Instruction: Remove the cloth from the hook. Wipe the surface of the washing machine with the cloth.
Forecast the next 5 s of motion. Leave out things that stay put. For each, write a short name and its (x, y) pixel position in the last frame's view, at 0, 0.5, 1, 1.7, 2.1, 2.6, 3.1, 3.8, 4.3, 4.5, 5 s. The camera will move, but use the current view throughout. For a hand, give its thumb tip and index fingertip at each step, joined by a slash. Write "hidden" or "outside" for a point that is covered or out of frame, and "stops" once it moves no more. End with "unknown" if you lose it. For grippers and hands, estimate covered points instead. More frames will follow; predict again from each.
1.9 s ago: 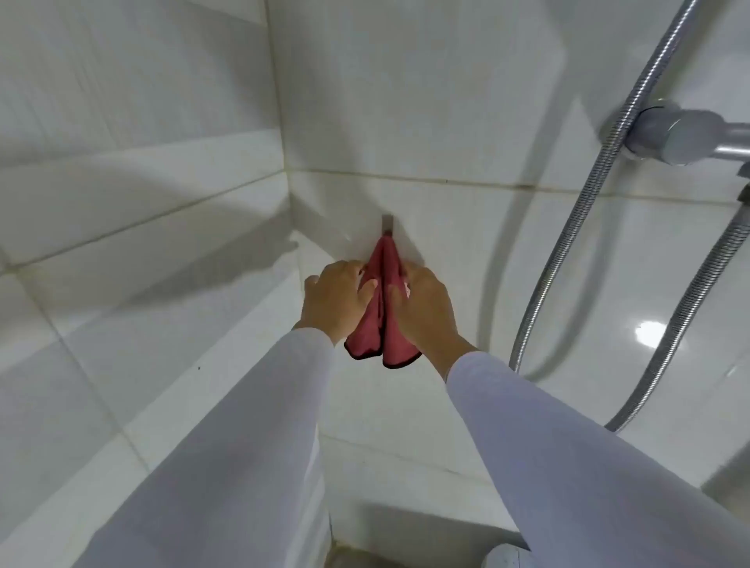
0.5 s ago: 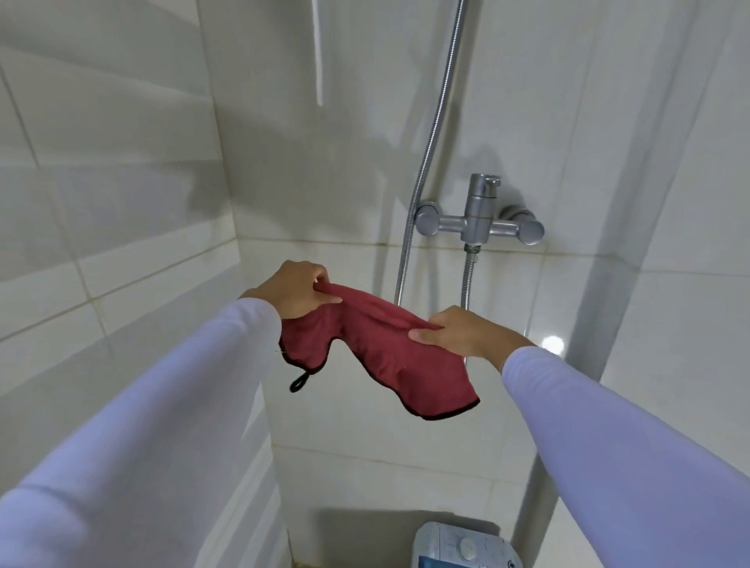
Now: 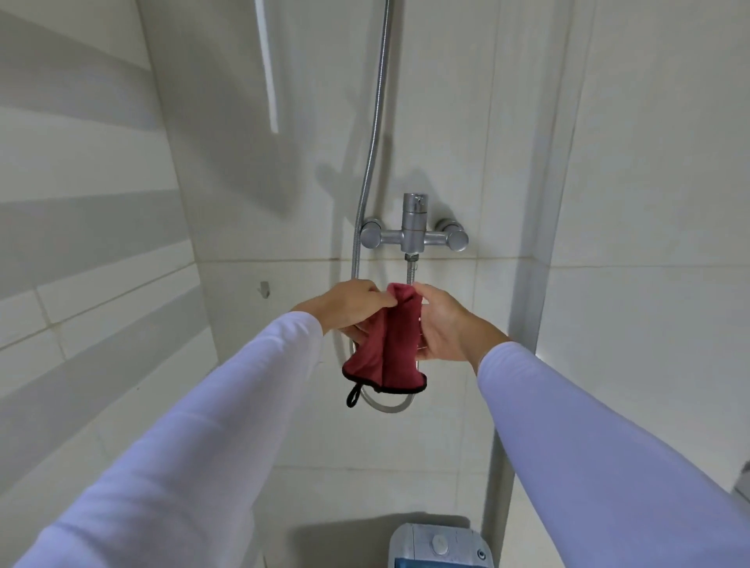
red cloth with black trim: (389, 342) (456, 349) (442, 354) (493, 463) (489, 506) (487, 525) (496, 538) (504, 565) (481, 538) (476, 535) (474, 543)
left hand: (394, 299)/(387, 310) (432, 305)/(422, 313) (442, 329)/(440, 333) (492, 461)/(478, 415) (480, 500)/(472, 489) (481, 513)/(471, 512) (491, 534)/(479, 533) (451, 559)/(440, 543) (443, 556)/(436, 537) (443, 555)/(433, 536) (442, 554)/(433, 543)
right hand: (410, 284)/(385, 311) (469, 325)/(451, 319) (460, 333)/(448, 333) (502, 469)/(501, 456) (497, 508)/(492, 491) (503, 527)/(495, 525) (506, 532)/(497, 533) (500, 561)/(508, 541) (490, 542)/(484, 536) (484, 538)/(475, 520) (483, 546)/(469, 534)

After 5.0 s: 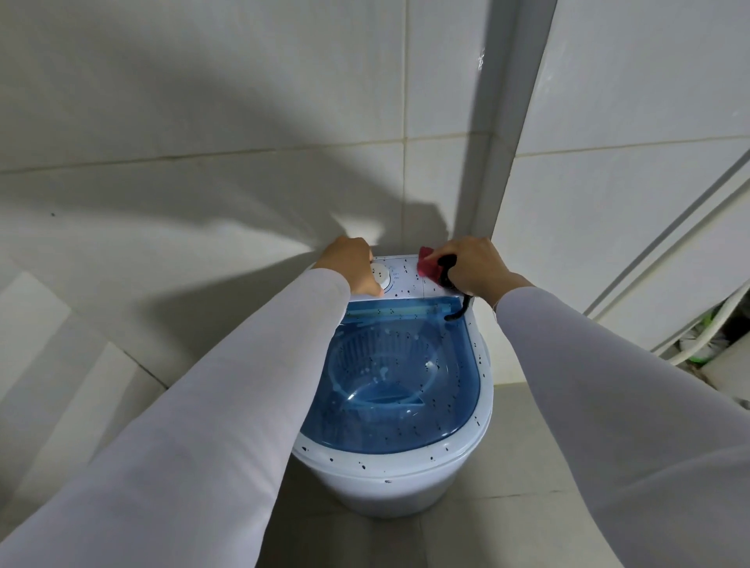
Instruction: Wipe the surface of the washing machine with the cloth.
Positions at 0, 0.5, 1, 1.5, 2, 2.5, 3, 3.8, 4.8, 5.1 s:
red cloth with black trim: (436, 268) (442, 289) (453, 297) (467, 303) (462, 286) (474, 319) (481, 337) (494, 372) (495, 423) (521, 419)
left hand: (379, 291)/(364, 280) (381, 290)/(366, 277) (380, 292)/(366, 280) (380, 291)/(367, 278) (378, 292)/(365, 281) (389, 296)/(370, 283) (410, 346)/(386, 263) (409, 347)/(392, 268) (410, 347)/(385, 269) (411, 351)/(384, 280)
right hand: (452, 268)/(428, 259) (464, 282)/(438, 287) (483, 294)/(453, 297) (489, 292)/(462, 297) (484, 284)/(451, 267) (496, 310)/(460, 305) (505, 329)/(466, 323) (516, 365)/(479, 354) (509, 416)/(474, 397) (557, 425)/(502, 382)

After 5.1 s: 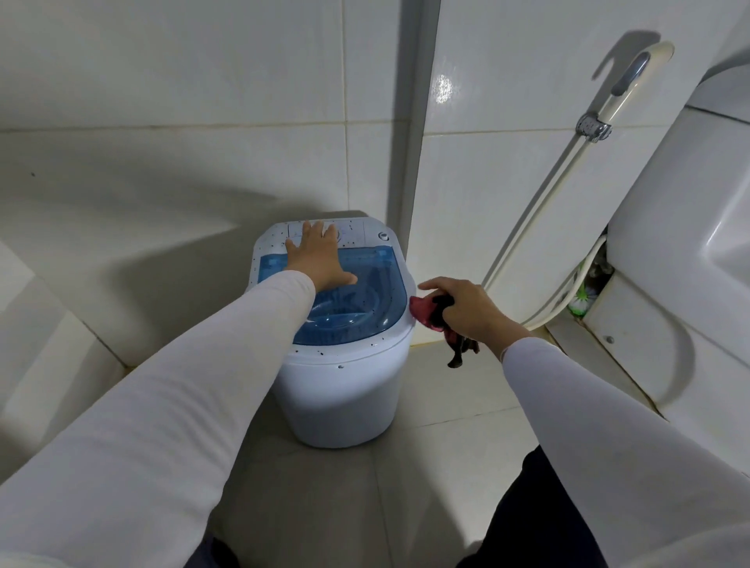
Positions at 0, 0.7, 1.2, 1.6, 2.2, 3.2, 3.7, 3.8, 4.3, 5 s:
red cloth with black trim: (434, 313) (411, 329) (386, 355) (366, 359) (329, 370) (320, 296) (318, 323) (321, 330) (320, 342) (282, 332)
left hand: (356, 278)/(334, 228) (345, 305)/(320, 243) (341, 314)/(317, 252) (341, 315)/(319, 252) (341, 313)/(318, 249) (337, 353)/(238, 335) (345, 349)/(251, 342) (345, 349)/(253, 339) (347, 348)/(255, 334) (323, 340)/(261, 326)
right hand: (455, 311)/(420, 291) (432, 336)/(407, 313) (401, 365)/(382, 339) (369, 365)/(358, 333) (334, 370)/(318, 340) (328, 278)/(294, 291) (319, 304)/(291, 337) (324, 310)/(299, 343) (323, 323)/(300, 358) (270, 316)/(250, 345)

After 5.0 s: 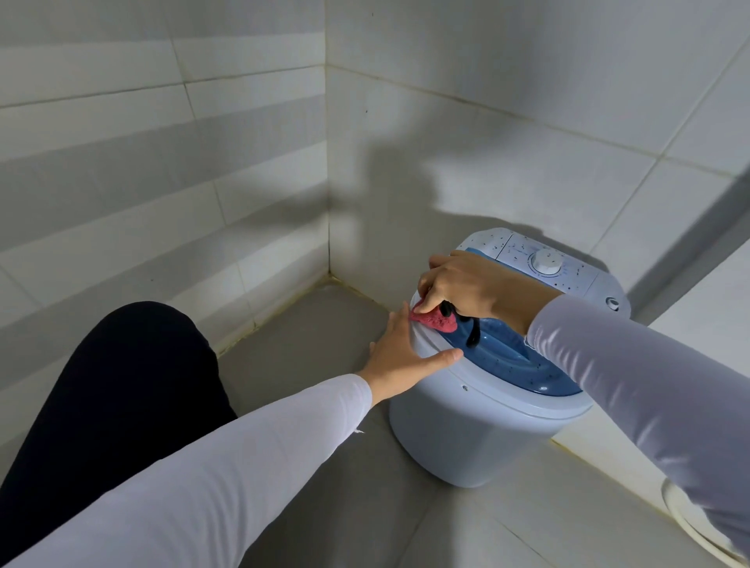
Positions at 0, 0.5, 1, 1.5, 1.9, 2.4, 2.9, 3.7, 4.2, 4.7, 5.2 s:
red cloth with black trim: (437, 317) (435, 293) (445, 272) (446, 276) (456, 262) (467, 252) (476, 244) (498, 258) (506, 250) (513, 237) (545, 227)
left hand: (466, 349)/(425, 301) (453, 343)/(403, 283) (434, 295)/(402, 243) (434, 299)/(412, 241) (434, 299)/(414, 241) (449, 257)/(425, 226) (455, 262)/(434, 220) (466, 245)/(446, 205) stops
right hand: (438, 296)/(406, 308) (439, 272)/(407, 276) (459, 263)/(422, 260) (453, 263)/(422, 262) (465, 250)/(435, 245) (470, 243)/(446, 235) (482, 234)/(457, 226) (520, 266)/(483, 254) (520, 260)/(491, 246) (524, 220)/(493, 216) (562, 214)/(528, 208)

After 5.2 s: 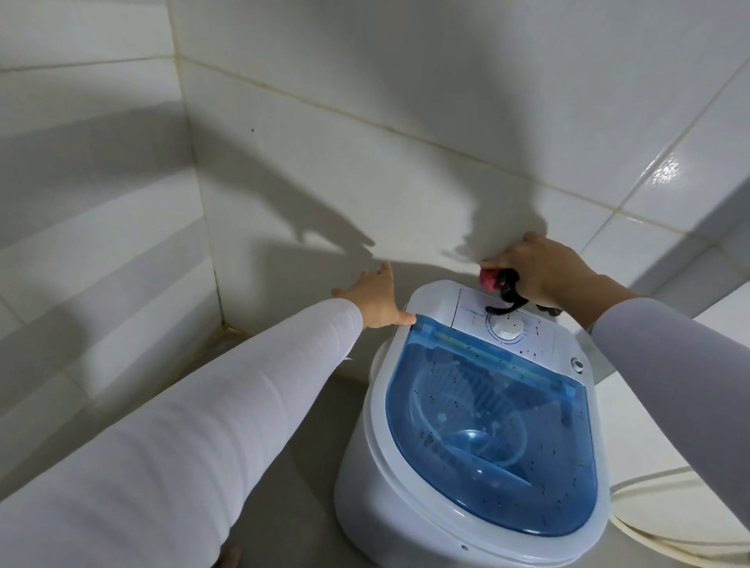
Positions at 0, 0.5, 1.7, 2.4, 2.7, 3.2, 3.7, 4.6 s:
red cloth with black trim: (500, 283) (512, 291) (503, 306) (479, 318) (482, 309) (500, 297) (519, 308) (558, 359)
left hand: (416, 317)/(384, 258) (449, 309)/(417, 260) (446, 317)/(428, 292) stops
right hand: (520, 270)/(477, 258) (524, 283)/(492, 266) (514, 304)/(476, 293) (501, 314)/(459, 330) (500, 303)/(472, 322) (516, 288)/(480, 297) (529, 299)/(493, 300) (555, 352)/(546, 353)

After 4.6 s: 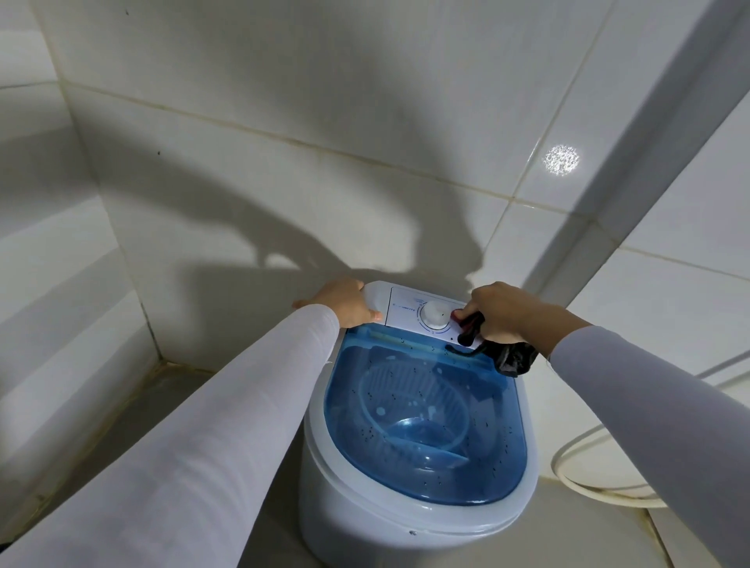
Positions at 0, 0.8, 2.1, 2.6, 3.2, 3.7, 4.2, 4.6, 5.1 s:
red cloth with black trim: (483, 340) (471, 362) (505, 325) (444, 317) (450, 330) (482, 330) (491, 312) (452, 304) (361, 297)
left hand: (384, 316)/(365, 298) (382, 317)/(360, 298) (380, 316)/(361, 300) (381, 316)/(362, 298) (379, 315)/(361, 299) (379, 316)/(359, 298) (375, 315)/(357, 295) (339, 337)/(315, 311) (345, 390)/(324, 361)
right hand: (480, 333)/(472, 335) (471, 343)/(442, 333) (510, 308)/(477, 303) (453, 300)/(417, 298) (455, 319)/(427, 323) (492, 320)/(458, 318) (506, 298)/(481, 285) (465, 289)/(448, 268) (382, 293)/(372, 268)

